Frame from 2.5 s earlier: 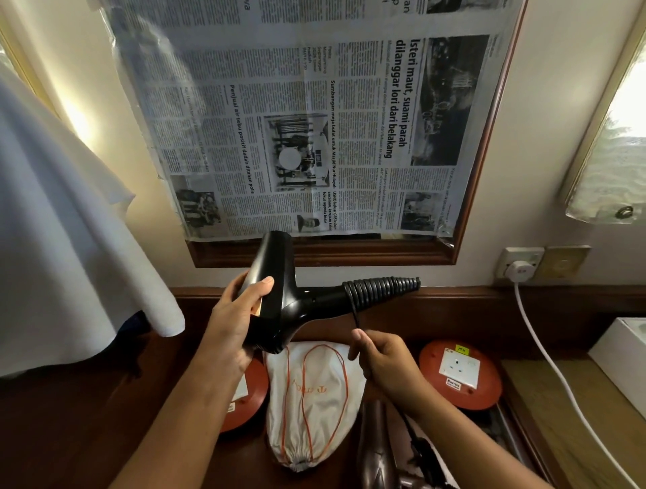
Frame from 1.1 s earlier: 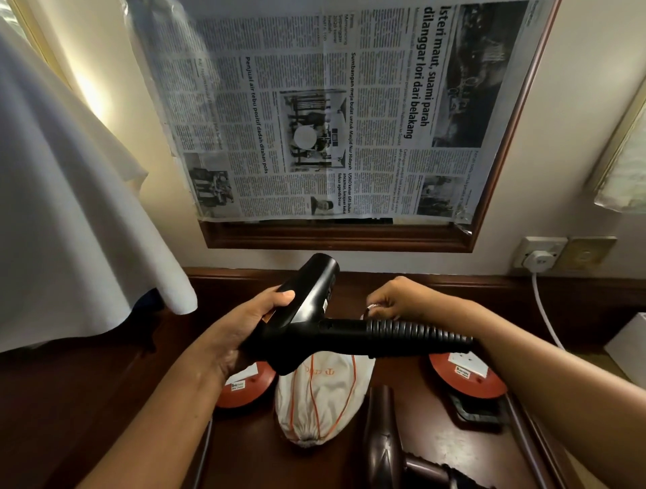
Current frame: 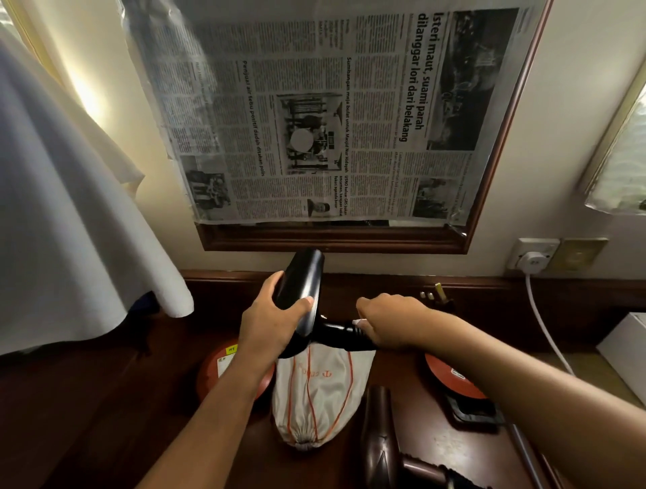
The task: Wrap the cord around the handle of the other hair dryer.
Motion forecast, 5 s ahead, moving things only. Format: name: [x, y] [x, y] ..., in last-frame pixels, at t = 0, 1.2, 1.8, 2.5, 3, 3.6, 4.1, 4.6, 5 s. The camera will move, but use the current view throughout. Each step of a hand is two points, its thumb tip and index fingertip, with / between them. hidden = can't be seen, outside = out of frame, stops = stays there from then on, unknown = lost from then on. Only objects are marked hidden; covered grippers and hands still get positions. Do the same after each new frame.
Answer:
black hair dryer: [311, 325] [305, 326] [281, 351] [263, 397] [250, 394] [242, 439] [221, 488] outside outside
left hand: [307, 296]/[282, 268] [283, 304]/[269, 299] [255, 327]/[262, 329] [243, 361]/[247, 341] [239, 363]/[234, 344] [233, 413]/[226, 393] [210, 463]/[204, 440] [217, 484]/[214, 468] [222, 479]/[217, 464]
right hand: [354, 320]/[363, 315] [341, 334]/[343, 365] [330, 366]/[333, 363] [336, 372]/[326, 368] [278, 409]/[289, 351] [259, 464]/[283, 398] outside/[262, 435] outside/[265, 456] outside/[265, 467]

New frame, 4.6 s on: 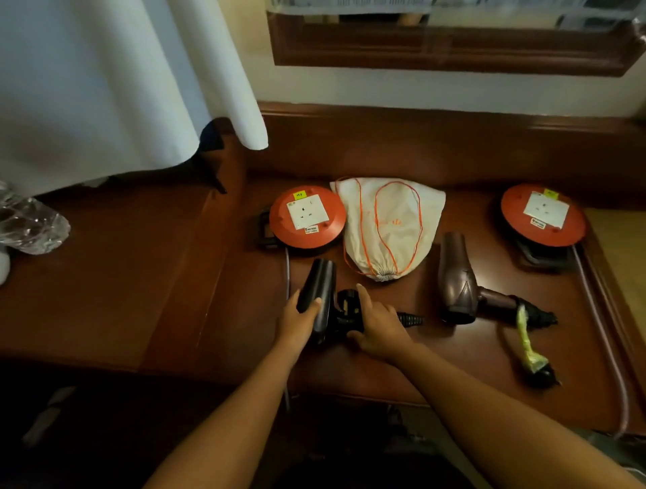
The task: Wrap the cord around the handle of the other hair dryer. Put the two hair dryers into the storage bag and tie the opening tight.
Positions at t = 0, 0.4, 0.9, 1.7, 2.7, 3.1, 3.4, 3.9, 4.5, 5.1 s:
black hair dryer: [329, 315] [332, 303] [335, 297] [343, 293] [376, 264] stops
white drawstring storage bag: [389, 224] [389, 224] [389, 224] [389, 224] [389, 224] [389, 224] [402, 212] [440, 189] [477, 144] [468, 133]
left hand: [321, 298]/[311, 289] [321, 296]/[308, 287] [322, 295]/[311, 284] [327, 301]/[312, 270] [380, 275]/[378, 264] [376, 271]/[374, 266] [390, 244]/[383, 234] [455, 122]/[442, 121] outside outside/[478, 18]
right hand: [348, 331]/[361, 281] [347, 329]/[356, 289] [347, 330]/[355, 289] [345, 326]/[359, 300] [388, 278]/[388, 270] [385, 277]/[388, 271] [401, 244]/[402, 238] [461, 121]/[462, 115] outside/[531, 3] [515, 14]/[517, 12]

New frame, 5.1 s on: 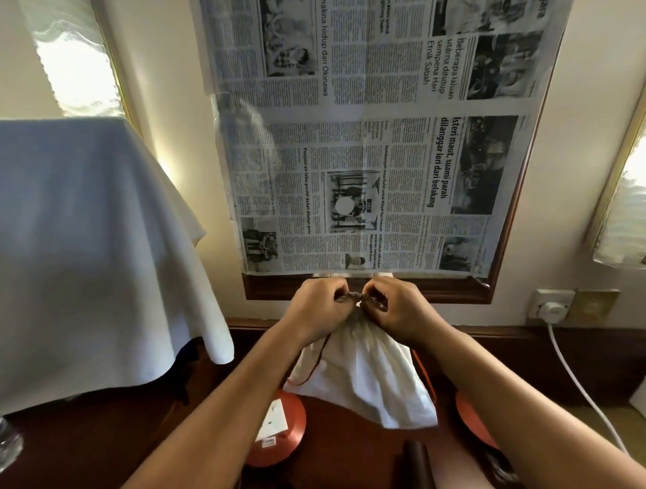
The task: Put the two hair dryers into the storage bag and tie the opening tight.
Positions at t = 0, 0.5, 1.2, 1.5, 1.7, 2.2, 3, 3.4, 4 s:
white drawstring storage bag: [363, 365] [376, 379] [378, 370] [363, 362] [360, 365] [357, 363] [361, 361] [372, 374] [361, 368]
left hand: [352, 296]/[344, 304] [351, 297]/[337, 304] [344, 297]/[332, 300] [327, 287]/[322, 306] [315, 296]/[312, 314] [328, 295]/[326, 313] [329, 293]/[331, 306] [335, 296]/[329, 303] [316, 299]/[316, 320]
right hand: [365, 302]/[366, 300] [370, 294]/[375, 297] [373, 295]/[375, 298] [369, 305]/[369, 304] [374, 297]/[374, 299] [370, 296]/[375, 299] [386, 302]/[385, 300] [391, 292]/[389, 295] [400, 300]/[392, 303]

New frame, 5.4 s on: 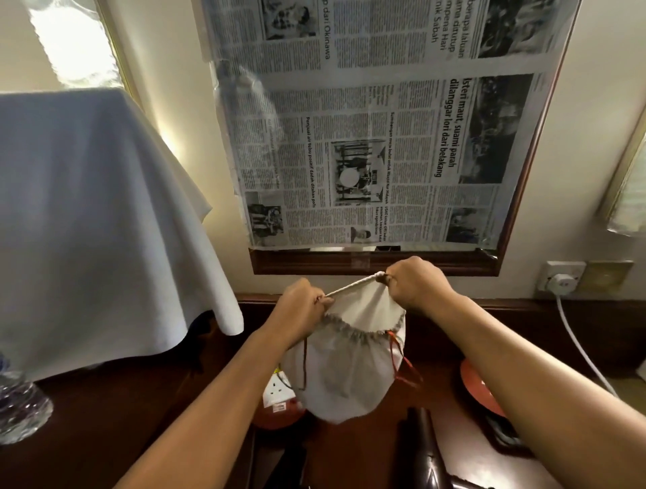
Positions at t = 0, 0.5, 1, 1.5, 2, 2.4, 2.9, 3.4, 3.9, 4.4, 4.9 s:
white drawstring storage bag: [348, 353] [348, 358] [328, 364] [335, 369] [312, 380] [324, 386] [358, 428] [356, 414] [358, 365] stops
left hand: [330, 295]/[316, 314] [314, 284]/[312, 304] [272, 310]/[282, 314] [320, 305]/[324, 310] [300, 294]/[302, 310] [290, 297]/[284, 299] [335, 348]/[339, 354] [301, 355]/[291, 361] [294, 324]/[302, 314] [282, 336]/[286, 347] [266, 318]/[273, 328]
right hand: [391, 277]/[393, 285] [369, 300]/[394, 288] [381, 324]/[373, 322] [338, 325]/[342, 314] [315, 333]/[316, 339] [344, 341]/[344, 345] [357, 364]/[363, 362] [406, 353]/[416, 353] [417, 330]/[416, 318] [436, 331]/[430, 329] [436, 316]/[429, 313]

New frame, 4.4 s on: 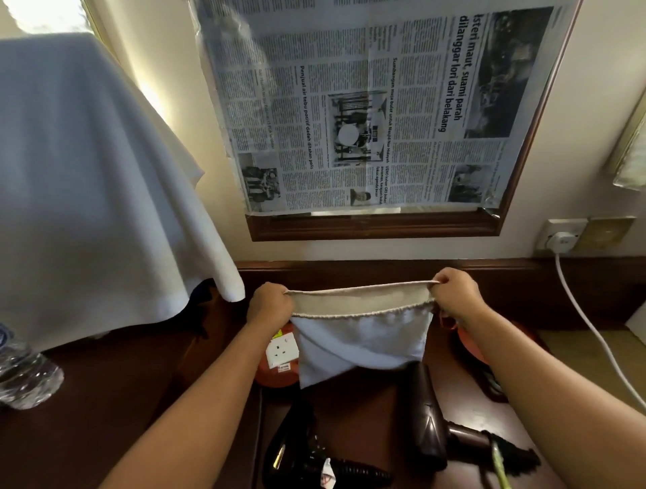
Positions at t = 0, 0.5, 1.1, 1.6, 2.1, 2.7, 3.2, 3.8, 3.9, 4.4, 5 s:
white drawstring storage bag: [358, 331] [359, 329] [370, 317] [369, 318] [366, 283] [369, 357] [374, 377] stops
bronze hair dryer: [436, 431] [436, 431] [436, 431] [436, 431] [436, 431] [436, 431] [436, 431] [442, 445] [446, 441] [461, 424] [499, 414]
left hand: [284, 300]/[289, 310] [268, 282]/[275, 292] [298, 277]/[297, 281] [285, 268]/[289, 267] [287, 250]/[299, 244] [301, 390]/[307, 380] [304, 425]/[311, 412] [404, 453]/[403, 443] [414, 454]/[406, 443] [439, 442]/[410, 434] [466, 432]/[448, 437]
right hand: [438, 290]/[431, 289] [438, 275]/[431, 273] [445, 251]/[445, 251] [451, 261]/[448, 259] [453, 241]/[447, 236] [448, 386]/[445, 383] [457, 424]/[458, 425] [513, 463]/[513, 460] [512, 465]/[514, 454] [489, 468]/[480, 421] [522, 470]/[526, 448]

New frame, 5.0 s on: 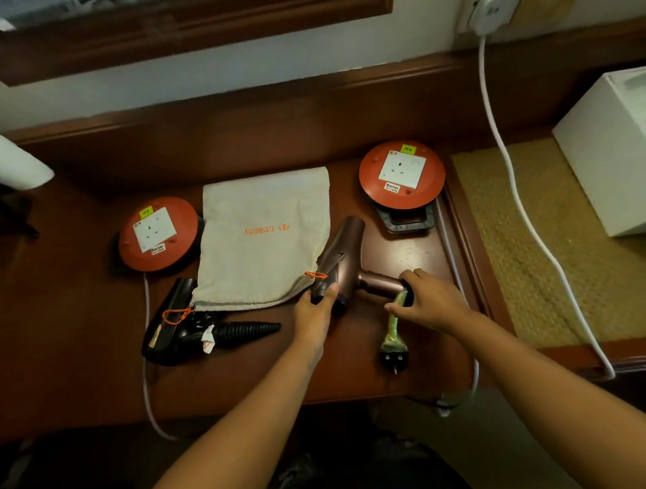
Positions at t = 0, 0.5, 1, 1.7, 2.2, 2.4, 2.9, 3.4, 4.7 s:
white drawstring storage bag: [262, 240] [262, 240] [262, 240] [263, 239] [261, 239] [261, 241] [266, 240] [261, 242] [289, 234]
bronze hair dryer: [345, 272] [354, 264] [314, 250] [274, 267] [267, 272] [263, 288] [254, 334] [252, 309] [306, 275]
left hand: [336, 282]/[326, 286] [338, 283]/[323, 276] [267, 272]/[269, 261] [206, 302]/[217, 286] [200, 281]/[208, 288] [188, 271]/[194, 271] [209, 254]/[213, 266] [200, 261]/[209, 257] [226, 295]/[229, 293]
right hand: [385, 305]/[398, 283] [393, 318]/[412, 292] [346, 308]/[370, 290] [288, 319]/[311, 294] [281, 323]/[302, 297] [275, 339]/[304, 306] [268, 378]/[296, 339] [269, 347]/[292, 323] [285, 283]/[318, 281]

